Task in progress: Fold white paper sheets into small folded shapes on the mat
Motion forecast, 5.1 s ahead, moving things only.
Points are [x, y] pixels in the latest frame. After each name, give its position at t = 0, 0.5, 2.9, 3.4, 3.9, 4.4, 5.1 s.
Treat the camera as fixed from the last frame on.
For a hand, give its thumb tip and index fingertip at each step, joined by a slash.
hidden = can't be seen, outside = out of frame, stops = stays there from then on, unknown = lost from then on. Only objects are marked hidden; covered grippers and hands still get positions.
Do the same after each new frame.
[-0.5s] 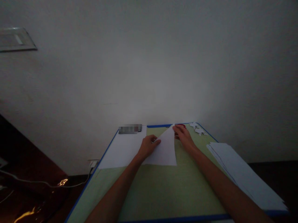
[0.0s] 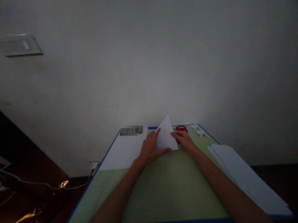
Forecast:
white folded paper sheet: [165, 136] [168, 136] [168, 143] [167, 139] [166, 137] [169, 138] [161, 141]
left hand: [170, 150]/[159, 129] [171, 154]/[162, 129] [164, 139]/[161, 133] [158, 136]/[158, 137] [156, 134]/[156, 135] [153, 132]/[158, 136] [150, 130]/[149, 132]
right hand: [171, 133]/[171, 135] [173, 130]/[174, 135] [173, 135]/[172, 131] [175, 133]/[176, 128] [177, 134]/[177, 127] [179, 131]/[176, 128] [178, 140]/[172, 129]

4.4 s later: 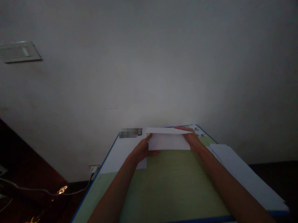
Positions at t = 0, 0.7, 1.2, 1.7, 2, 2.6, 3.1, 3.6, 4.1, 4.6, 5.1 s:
white folded paper sheet: [168, 139] [160, 142] [167, 154] [167, 154] [166, 155] [166, 155] [167, 158] [166, 158] [163, 124] [164, 111] [163, 117]
left hand: [153, 133]/[157, 137] [149, 132]/[148, 133] [158, 134]/[156, 136] [155, 133]/[154, 134] [155, 132]/[155, 136] [154, 132]/[154, 136] [156, 133]/[156, 138] [156, 133]/[156, 137] [151, 104]/[151, 106] [147, 86]/[147, 90] [145, 87]/[147, 93]
right hand: [178, 132]/[175, 129] [177, 140]/[170, 130] [167, 134]/[168, 128] [166, 135]/[168, 128] [166, 135]/[167, 128] [166, 135]/[167, 127] [171, 130]/[171, 134] [167, 133]/[167, 133] [171, 104]/[172, 104] [179, 83]/[183, 84] [177, 86]/[183, 84]

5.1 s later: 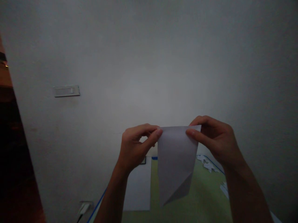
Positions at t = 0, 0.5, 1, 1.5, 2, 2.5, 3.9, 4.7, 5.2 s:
white folded paper sheet: [176, 159] [176, 160] [178, 164] [178, 162] [180, 162] [182, 145] [178, 141] [181, 145] [181, 148]
left hand: [161, 131]/[162, 135] [161, 132]/[162, 135] [161, 131]/[162, 134] [162, 128]/[162, 130] [159, 125]/[159, 127] [172, 135]/[167, 134] [169, 133]/[164, 128] [171, 136]/[166, 131] [172, 138]/[168, 132]
right hand: [186, 131]/[191, 130] [186, 133]/[190, 130] [188, 128]/[187, 128] [186, 131]/[190, 133] [183, 135]/[186, 138] [191, 125]/[195, 130] [186, 134]/[185, 131] [196, 119]/[197, 129] [207, 116]/[204, 123]

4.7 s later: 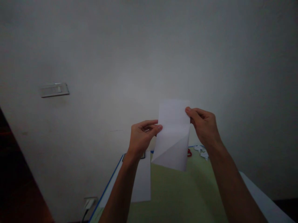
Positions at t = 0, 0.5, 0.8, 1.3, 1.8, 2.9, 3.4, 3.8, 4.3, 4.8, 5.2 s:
white folded paper sheet: [173, 134] [173, 137] [162, 130] [165, 115] [168, 122] [171, 130] [175, 131] [176, 130] [171, 131] [171, 135] [172, 137]
left hand: [164, 127]/[159, 123] [164, 129]/[161, 124] [156, 124]/[152, 119] [152, 121]/[154, 122] [159, 123]/[158, 125] [162, 127]/[159, 127] [166, 130]/[163, 128] [167, 130]/[163, 130] [156, 118]/[156, 117] stops
right hand: [185, 110]/[186, 119] [195, 106]/[193, 113] [182, 120]/[180, 110] [177, 121]/[177, 121] [178, 122]/[177, 118] [186, 112]/[184, 117] [176, 122]/[173, 119] [185, 110]/[182, 118] [179, 117]/[178, 125] [177, 121]/[174, 126] [176, 117]/[175, 113]

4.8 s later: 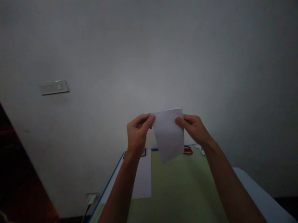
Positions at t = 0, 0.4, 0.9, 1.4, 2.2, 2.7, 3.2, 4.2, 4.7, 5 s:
white folded paper sheet: [169, 133] [170, 136] [169, 138] [170, 142] [172, 136] [170, 138] [174, 129] [173, 138] [170, 132] [171, 133]
left hand: [155, 117]/[154, 116] [155, 117]/[155, 117] [155, 117]/[155, 118] [154, 116]/[154, 117] [158, 116]/[157, 119] [154, 115]/[154, 118] [167, 127]/[163, 125] [161, 136]/[159, 136] [149, 125]/[146, 121] [149, 125]/[147, 121]
right hand: [175, 120]/[173, 124] [175, 116]/[173, 111] [175, 116]/[175, 117] [176, 111]/[175, 112] [180, 107]/[184, 121] [178, 110]/[178, 117] [192, 104]/[191, 116] [183, 122]/[184, 121] [185, 122]/[185, 118] [186, 122]/[186, 119]

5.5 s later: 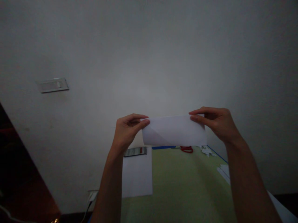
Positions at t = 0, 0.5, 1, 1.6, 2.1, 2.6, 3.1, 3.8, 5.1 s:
white folded paper sheet: [174, 130] [172, 130] [172, 131] [180, 194] [184, 205] [184, 206] [184, 208] [187, 208] [187, 208]
left hand: [150, 121]/[147, 119] [150, 121]/[147, 119] [150, 123]/[149, 124] [161, 202]/[161, 206] [161, 220]/[168, 217] outside [175, 212]/[176, 212] [175, 217]/[181, 211] [178, 221]/[182, 208]
right hand: [191, 118]/[191, 114] [190, 118]/[190, 115] [187, 120]/[187, 120] [212, 205]/[203, 204] outside outside [202, 215]/[194, 209] [200, 217]/[190, 209] [214, 217]/[203, 191]

